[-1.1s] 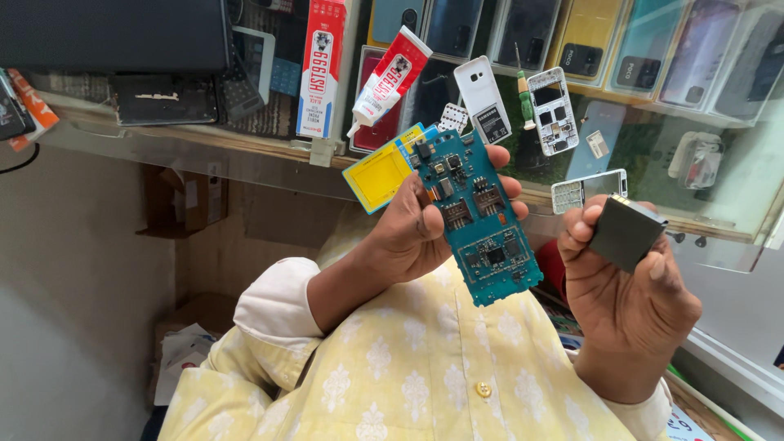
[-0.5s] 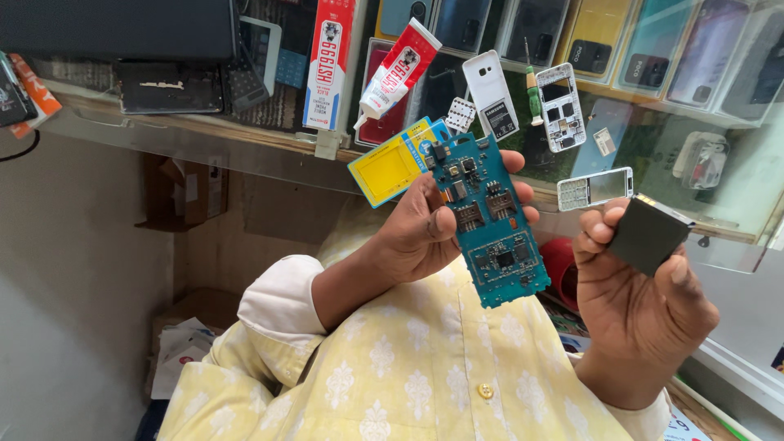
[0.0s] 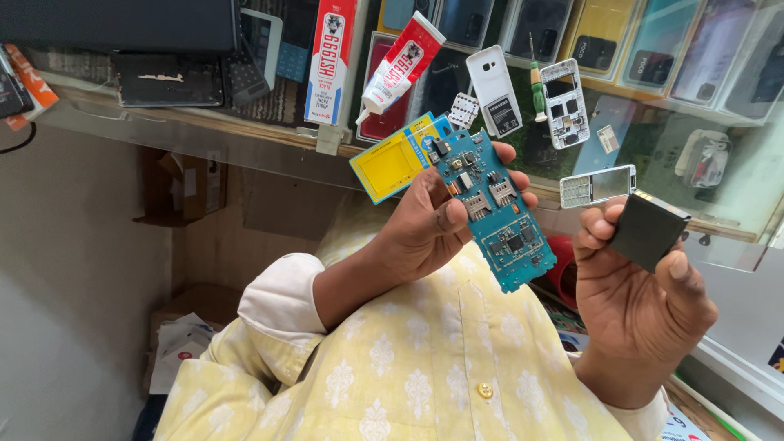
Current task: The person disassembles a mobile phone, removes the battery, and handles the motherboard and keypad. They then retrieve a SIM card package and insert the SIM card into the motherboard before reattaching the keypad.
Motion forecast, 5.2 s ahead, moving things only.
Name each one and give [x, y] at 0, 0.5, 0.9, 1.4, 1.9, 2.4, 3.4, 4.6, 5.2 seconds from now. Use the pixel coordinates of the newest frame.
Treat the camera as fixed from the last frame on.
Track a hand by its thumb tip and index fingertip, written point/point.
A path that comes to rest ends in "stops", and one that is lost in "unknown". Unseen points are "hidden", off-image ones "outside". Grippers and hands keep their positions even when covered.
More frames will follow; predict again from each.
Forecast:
teal phone motherboard with screen: [492, 211] [493, 211] [492, 211] [488, 211] [492, 222] [489, 225] [492, 236] [500, 230] [497, 197]
black phone battery: [647, 230] [645, 231] [638, 232] [629, 236] [621, 243] [616, 248] [555, 258] [526, 248] [511, 209]
left hand: [458, 207]/[502, 157] [459, 210]/[500, 158] [459, 211]/[498, 157] [458, 219]/[495, 159] [461, 230]/[498, 167] [456, 230]/[497, 169] [476, 266]/[507, 188] [496, 278]/[519, 195] [507, 233]/[509, 159]
right hand: [678, 265]/[631, 225] [675, 267]/[629, 226] [666, 267]/[620, 229] [659, 272]/[616, 235] [649, 281]/[621, 238] [644, 284]/[613, 241] [549, 297]/[570, 267] [512, 269]/[534, 252] [499, 245]/[529, 219]

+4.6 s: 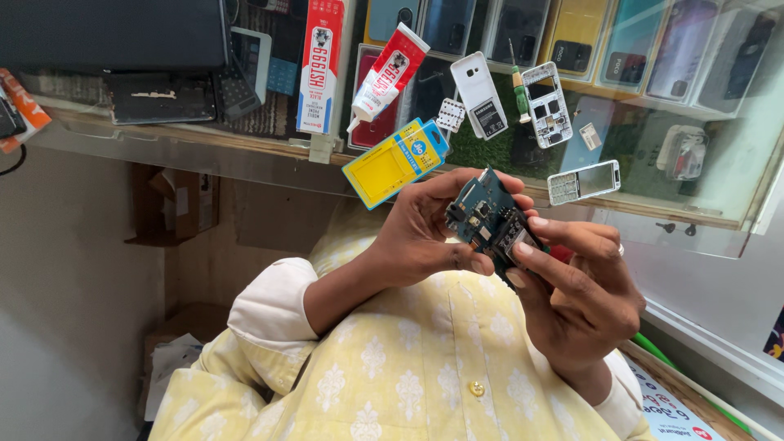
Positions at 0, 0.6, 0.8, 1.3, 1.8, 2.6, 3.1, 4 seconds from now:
teal phone motherboard with screen: [492, 224] [487, 194] [495, 187] [517, 215] [543, 306] outside outside outside
black phone battery: [518, 240] [501, 204] hidden hidden hidden hidden hidden hidden
left hand: [491, 271]/[508, 190] [499, 227]/[497, 157] [506, 212]/[499, 155] [510, 236]/[519, 178] [522, 322]/[542, 293] outside outside outside
right hand: [506, 262]/[526, 243] [492, 240]/[519, 212] [494, 223]/[514, 198] [502, 240]/[514, 234] [529, 322]/[541, 311] outside outside outside

